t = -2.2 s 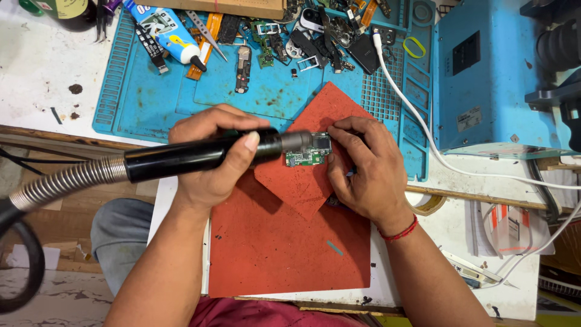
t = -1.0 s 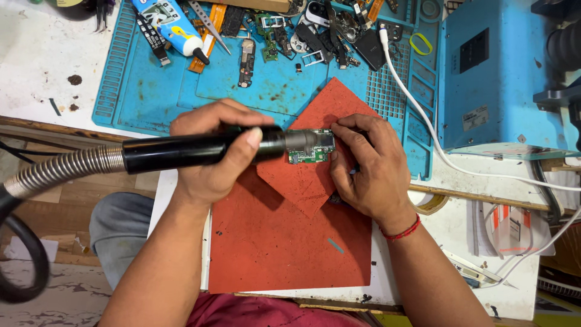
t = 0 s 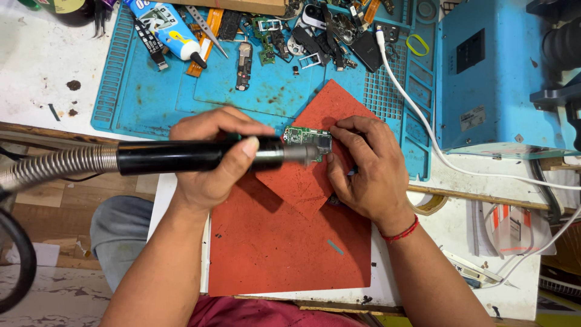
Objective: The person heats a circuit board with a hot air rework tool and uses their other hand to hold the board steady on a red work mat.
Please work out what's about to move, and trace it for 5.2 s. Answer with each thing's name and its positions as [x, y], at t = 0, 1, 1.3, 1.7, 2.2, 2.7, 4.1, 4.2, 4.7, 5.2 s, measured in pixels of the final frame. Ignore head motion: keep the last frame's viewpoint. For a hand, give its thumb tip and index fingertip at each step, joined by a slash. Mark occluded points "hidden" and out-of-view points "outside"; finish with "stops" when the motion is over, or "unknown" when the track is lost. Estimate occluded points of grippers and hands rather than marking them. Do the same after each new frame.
black hot air gun with hose: [198, 155] [195, 152] [203, 160] [200, 153] [197, 155] [197, 153] [201, 157] [197, 152] [196, 150] [192, 145]
left hand: [252, 140]/[256, 133] [249, 135]/[253, 128] [255, 143]/[257, 136] [252, 137]/[258, 129] [252, 141]/[256, 133] [245, 140]/[250, 133] [253, 138]/[256, 131] [252, 138]/[255, 131] [247, 133]/[252, 128] [242, 128]/[249, 122]

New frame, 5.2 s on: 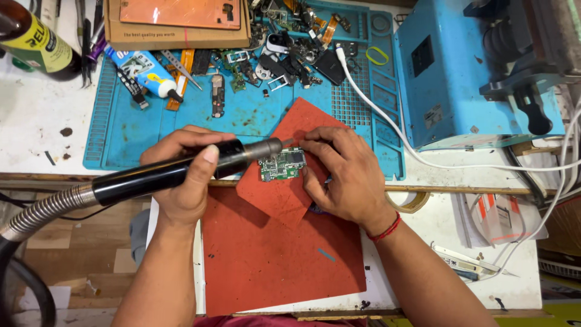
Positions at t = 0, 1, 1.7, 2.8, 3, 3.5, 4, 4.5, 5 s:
black hot air gun with hose: [172, 173] [169, 181] [177, 187] [177, 175] [169, 171] [171, 175] [173, 174] [187, 179] [183, 179]
left hand: [215, 151]/[224, 146] [218, 162]/[224, 157] [219, 170]/[226, 160] [217, 155]/[225, 151] [213, 151]/[221, 146] [216, 153]/[224, 147] [218, 152]/[225, 149] [228, 158]/[232, 152] [227, 159]/[232, 153]

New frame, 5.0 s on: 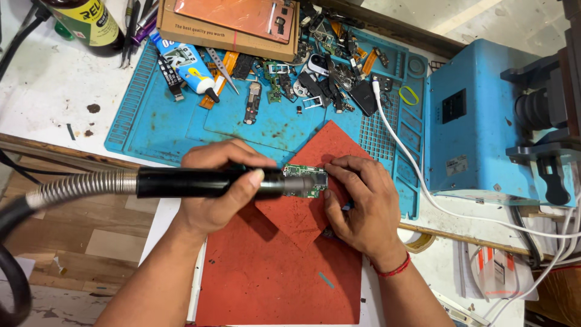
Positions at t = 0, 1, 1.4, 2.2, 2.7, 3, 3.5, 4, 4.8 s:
right hand: [330, 194]/[329, 168] [334, 188]/[332, 162] [307, 202]/[336, 159] [327, 193]/[330, 159] stops

